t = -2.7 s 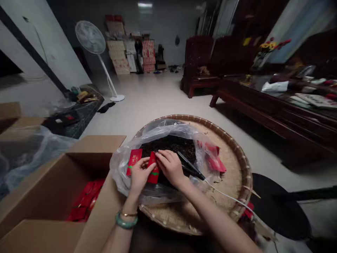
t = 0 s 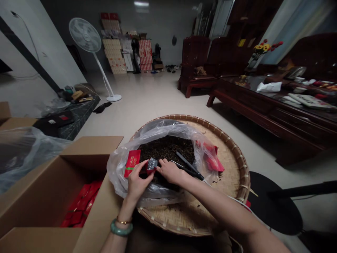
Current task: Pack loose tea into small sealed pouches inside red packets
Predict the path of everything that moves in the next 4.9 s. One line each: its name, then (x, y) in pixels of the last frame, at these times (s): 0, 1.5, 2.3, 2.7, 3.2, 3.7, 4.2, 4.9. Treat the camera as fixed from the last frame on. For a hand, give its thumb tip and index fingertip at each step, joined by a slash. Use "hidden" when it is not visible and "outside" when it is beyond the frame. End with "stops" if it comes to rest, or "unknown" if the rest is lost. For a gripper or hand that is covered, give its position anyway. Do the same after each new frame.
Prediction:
red tea packet: (151, 167) (146, 163) (152, 165) (155, 167) (152, 167) (157, 165) hidden hidden
handful of loose tea leaves: hidden (166, 162) (170, 163) (173, 163) (172, 161) (168, 156) (165, 156) (163, 159)
left hand: (152, 170)/(149, 160) (149, 167)/(143, 158) (157, 169)/(150, 158) (157, 170)/(157, 159) (148, 164)/(152, 160) (157, 163)/(160, 159) (157, 163)/(161, 156) (156, 163)/(160, 154)
right hand: (161, 171)/(157, 169) (170, 155)/(166, 154) (173, 156)/(169, 153) (175, 156)/(171, 153) (176, 153)/(172, 150) (173, 147)/(168, 145) (172, 146)/(164, 145) (171, 148)/(161, 148)

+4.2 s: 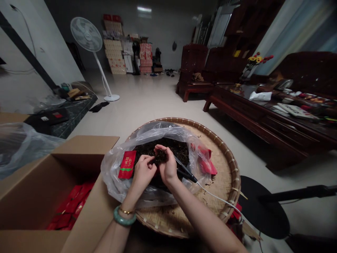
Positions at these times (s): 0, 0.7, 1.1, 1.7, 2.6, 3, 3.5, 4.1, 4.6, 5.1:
left hand: (153, 164)/(156, 157) (151, 164)/(155, 155) (151, 162)/(156, 156) (150, 164)/(156, 159) (155, 168)/(155, 155) (154, 168)/(153, 155) (153, 170)/(151, 156) (155, 170)/(152, 155) (154, 169)/(149, 153) (154, 169)/(149, 152)
right hand: (168, 148)/(160, 147) (166, 149)/(156, 149) (168, 148)/(159, 146) (160, 168)/(155, 161) (159, 166)/(156, 161) (158, 180)/(154, 156) (160, 170)/(154, 168) (157, 164)/(152, 163) (158, 171)/(156, 170) (155, 179)/(157, 175)

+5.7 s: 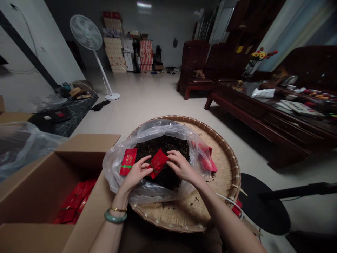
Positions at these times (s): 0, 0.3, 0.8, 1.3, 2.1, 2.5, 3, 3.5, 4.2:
red tea packet: (158, 162) (160, 164) (158, 171) (157, 174) (163, 174) (166, 173) (164, 174) (163, 177) (158, 172)
left hand: (153, 169)/(152, 156) (155, 171)/(154, 160) (161, 176)/(162, 170) (156, 175)/(163, 169) (165, 184)/(168, 174) (166, 170)/(169, 167) (170, 180)/(167, 173) (171, 180)/(169, 172) (167, 170)/(165, 166)
right hand: (167, 161)/(163, 161) (171, 165)/(168, 165) (167, 174)/(165, 168) (167, 179)/(163, 174) (166, 172)/(167, 175) (167, 165)/(167, 163) (161, 161)/(163, 165) (154, 164)/(163, 167) (179, 170)/(179, 159)

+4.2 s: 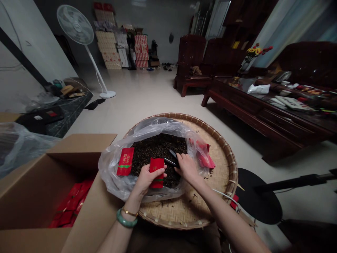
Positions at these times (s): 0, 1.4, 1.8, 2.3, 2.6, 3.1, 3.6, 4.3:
left hand: (165, 169)/(163, 165) (169, 175)/(166, 174) (170, 175)/(166, 172) (170, 174)/(165, 173) stops
right hand: (178, 168)/(177, 157) (172, 169)/(168, 165) (174, 166)/(171, 158) (172, 165)/(169, 161) (172, 166)/(169, 161) (174, 154)/(173, 150) (171, 150)/(168, 148) (172, 166)/(168, 158)

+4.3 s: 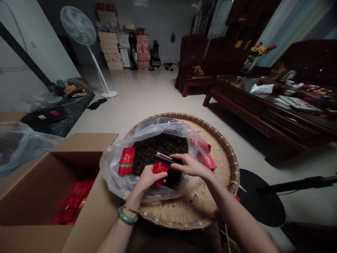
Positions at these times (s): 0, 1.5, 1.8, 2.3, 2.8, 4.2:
red tea packet: (160, 172) (162, 169) (78, 168) hidden hidden hidden
red tea packet: (126, 161) (126, 161) (126, 161) (129, 159) (131, 159) (155, 164)
black handheld heat sealer: (171, 160) hidden (168, 159) (170, 158) (178, 149) (183, 159)
left hand: (169, 173)/(164, 171) (170, 177)/(165, 175) (114, 158)/(106, 148) (127, 159)/(126, 154) (128, 158)/(128, 151) (151, 167)/(153, 167)
right hand: (173, 165)/(168, 157) (164, 152)/(164, 159) (177, 146)/(169, 150) (168, 160)/(167, 162) (182, 155)/(183, 142) (161, 166)/(156, 154)

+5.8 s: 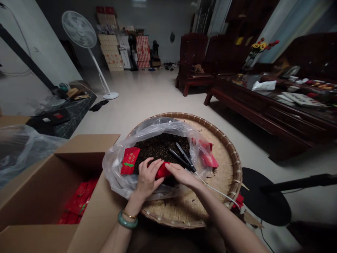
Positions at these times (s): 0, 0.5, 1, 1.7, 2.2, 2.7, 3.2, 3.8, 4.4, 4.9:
red tea packet: (163, 170) (159, 167) (157, 165) (156, 164) (155, 164) (154, 164) (154, 164) (155, 164) (163, 165) (162, 165)
handful of loose tea leaves: hidden hidden hidden hidden hidden (174, 162) (174, 164) (175, 164) (179, 153) (170, 155)
left hand: (162, 175)/(164, 161) (161, 170)/(161, 161) (158, 169)/(156, 159) (157, 168)/(156, 159) (156, 167)/(155, 159) (156, 167)/(154, 159) (156, 168)/(154, 159) (157, 168)/(155, 159) (165, 169)/(163, 159) (164, 169)/(162, 158)
right hand: (165, 164)/(162, 172) (173, 152)/(164, 163) (169, 172)/(166, 171) (170, 172)/(168, 172) (173, 173)/(167, 171) (174, 160)/(172, 155) (175, 157)/(172, 153) (177, 156)/(175, 153) (186, 146)/(180, 144) (180, 146)/(168, 145)

